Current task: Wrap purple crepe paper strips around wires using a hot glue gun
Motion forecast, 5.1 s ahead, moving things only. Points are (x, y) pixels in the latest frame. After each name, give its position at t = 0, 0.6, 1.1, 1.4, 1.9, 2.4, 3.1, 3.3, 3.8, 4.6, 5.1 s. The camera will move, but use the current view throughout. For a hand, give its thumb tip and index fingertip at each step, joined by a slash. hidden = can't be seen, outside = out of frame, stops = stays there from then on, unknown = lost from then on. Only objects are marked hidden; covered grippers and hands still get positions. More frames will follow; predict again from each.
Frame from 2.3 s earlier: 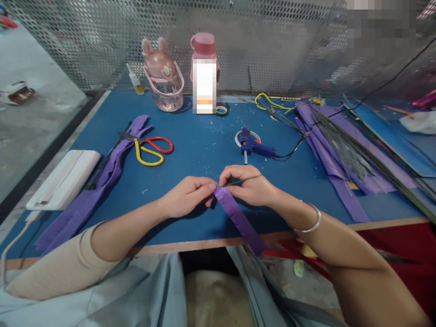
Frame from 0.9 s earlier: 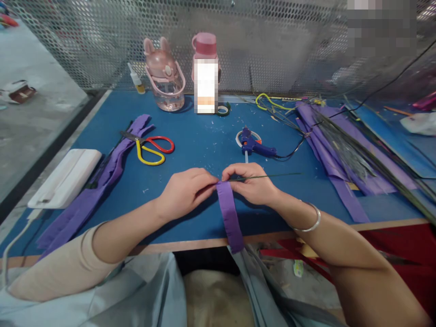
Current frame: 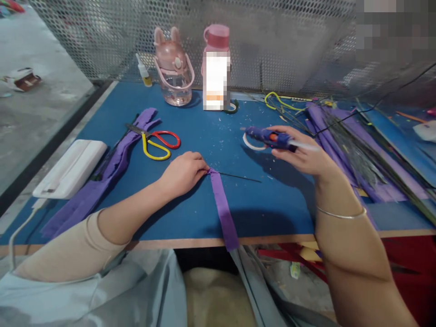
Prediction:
wire stem wrapped with purple crepe paper strip: (217, 185) (217, 186) (217, 186) (217, 186) (216, 173) (216, 164) (225, 183) (228, 187) (229, 195) stops
blue hot glue gun: (271, 138) (246, 164) (244, 165) (244, 165) (264, 139) (257, 144) (260, 143) stops
left hand: (208, 171)/(208, 172) (208, 170)/(208, 172) (208, 170)/(208, 172) (207, 170)/(207, 172) (203, 162)/(206, 162) (216, 172)/(218, 164) (221, 174)/(220, 190) (227, 180)/(221, 192) (226, 181)/(219, 196) (222, 194)/(225, 191) (224, 182)/(224, 187)
right hand: (270, 151)/(264, 135) (249, 172)/(243, 170) (249, 173)/(241, 169) (249, 172)/(242, 170) (264, 148)/(261, 128) (262, 153)/(257, 133) (235, 173)/(234, 178) (232, 187)/(225, 189) (225, 190)/(222, 191) (227, 190)/(230, 189) (226, 187)/(228, 184)

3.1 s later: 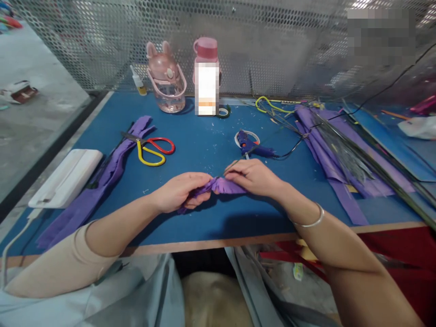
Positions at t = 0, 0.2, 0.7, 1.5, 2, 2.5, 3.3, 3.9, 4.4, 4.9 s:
wire stem wrapped with purple crepe paper strip: (218, 185) (220, 189) (221, 196) (224, 199) (224, 197) (224, 200) (223, 197) (213, 187) stops
blue hot glue gun: (250, 144) (250, 144) (250, 144) (250, 144) (250, 144) (250, 144) (250, 144) (250, 145) (254, 145) (239, 161)
left hand: (212, 176)/(212, 192) (218, 182)/(214, 194) (216, 183)/(211, 198) (215, 196)/(218, 193) (216, 184)/(217, 189) (214, 192)/(215, 190) (213, 191)/(216, 186) (202, 177)/(211, 166) (205, 174)/(207, 174) (205, 175)/(207, 175)
right hand: (227, 175)/(227, 180) (224, 189)/(218, 191) (217, 192)/(215, 193) (219, 192)/(222, 191) (219, 188)/(221, 186) (218, 192)/(222, 189) (217, 189)/(221, 189) (251, 157)/(251, 137) (259, 151)/(257, 155) (243, 166)/(238, 167)

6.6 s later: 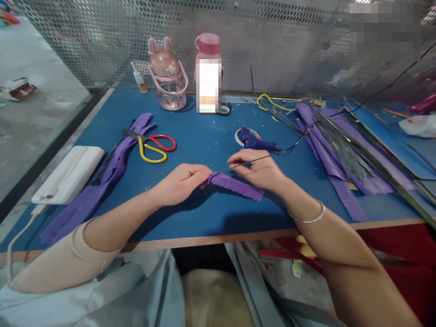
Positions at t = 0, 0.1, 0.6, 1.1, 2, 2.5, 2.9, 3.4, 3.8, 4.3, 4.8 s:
wire stem wrapped with purple crepe paper strip: (219, 180) (221, 184) (227, 191) (237, 164) (234, 175) (236, 173) (236, 175) (232, 164) (230, 165) (235, 175) (235, 174)
left hand: (209, 170)/(206, 189) (213, 174)/(208, 193) (219, 184)/(218, 192) (226, 155)/(232, 156) (220, 167)/(227, 141) (223, 162)/(224, 161) (223, 165)/(223, 161) (217, 157)/(223, 155) (219, 160)/(222, 154) (221, 164)/(225, 157) (220, 164)/(225, 155)
right hand: (233, 165)/(229, 164) (224, 175)/(221, 176) (223, 186)/(223, 184) (225, 166)/(232, 155) (228, 165)/(230, 164) (224, 169)/(229, 161) (223, 169)/(230, 162) (236, 159)/(229, 157) (231, 167)/(225, 162) (225, 171)/(230, 161) (226, 163)/(229, 161)

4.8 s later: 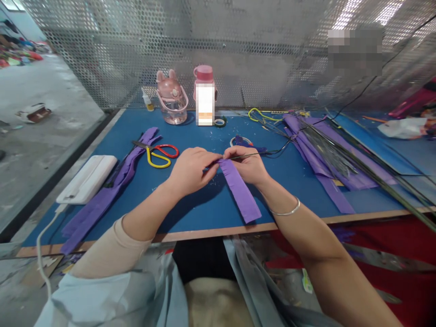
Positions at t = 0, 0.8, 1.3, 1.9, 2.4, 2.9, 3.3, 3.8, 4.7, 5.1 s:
wire stem wrapped with purple crepe paper strip: (229, 171) (216, 181) (215, 182) (216, 182) (216, 183) (216, 182) (215, 181) (218, 173) (224, 183) (223, 186)
blue hot glue gun: (242, 143) (242, 143) (244, 146) (236, 164) (234, 166) (237, 169) (243, 143) stops
left hand: (216, 163)/(221, 156) (211, 172)/(212, 173) (207, 175)/(210, 177) (208, 174)/(209, 177) (208, 174)/(210, 177) (208, 174)/(210, 178) (207, 175)/(208, 173) (206, 168)/(212, 175) (217, 176)/(220, 182) (215, 178)/(218, 183)
right hand: (221, 162)/(224, 161) (244, 149)/(240, 137) (253, 152)/(250, 143) (249, 172)/(248, 175) (247, 173)/(247, 177) (250, 176)/(252, 175) (250, 150)/(245, 141) (240, 147)/(233, 146) (220, 178)/(219, 174) (217, 180)/(220, 178)

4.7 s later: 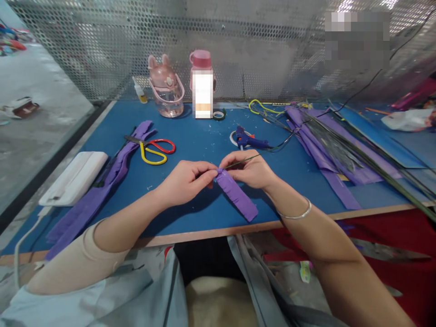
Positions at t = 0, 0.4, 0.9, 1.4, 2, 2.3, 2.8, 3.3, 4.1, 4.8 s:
wire stem wrapped with purple crepe paper strip: (225, 181) (224, 184) (222, 180) (220, 181) (222, 178) (221, 181) (210, 179) (210, 177) stops
blue hot glue gun: (245, 140) (245, 140) (245, 140) (245, 140) (245, 140) (245, 140) (245, 140) (249, 131) (230, 157) (232, 157)
left hand: (217, 173)/(220, 180) (215, 175)/(218, 181) (217, 172)/(220, 176) (215, 174)/(220, 172) (217, 168)/(217, 172) (214, 174)/(218, 173) (204, 169)/(204, 172) (206, 170)/(207, 169) stops
right hand: (220, 175)/(220, 171) (218, 178)/(221, 176) (219, 172)/(221, 172) (218, 170)/(220, 171) (214, 169)/(217, 167) (216, 174)/(220, 170) (250, 142)/(247, 134) (252, 138)/(251, 135) (236, 166)/(231, 161) (240, 168)/(232, 163)

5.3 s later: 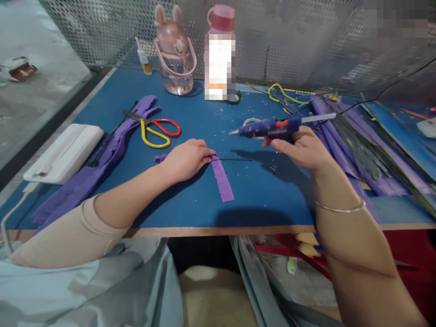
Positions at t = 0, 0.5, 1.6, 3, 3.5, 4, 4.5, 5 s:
wire stem wrapped with purple crepe paper strip: (217, 166) (222, 160) (225, 178) (230, 168) (221, 153) (230, 169) (227, 169) (192, 163)
blue hot glue gun: (274, 128) (255, 128) (265, 123) stops
left hand: (211, 158)/(215, 155) (213, 158)/(217, 152) (225, 159)/(221, 185) (221, 167)/(221, 170) (208, 152)/(212, 142) (224, 159)/(226, 163) (219, 161)/(224, 157) (224, 176)/(237, 171)
right hand: (268, 142)/(261, 141) (260, 137)/(259, 118) (225, 168)/(226, 167) (230, 161)/(227, 161) (264, 131)/(259, 141) (228, 159)/(225, 158) (231, 160)/(225, 157) (254, 133)/(251, 132)

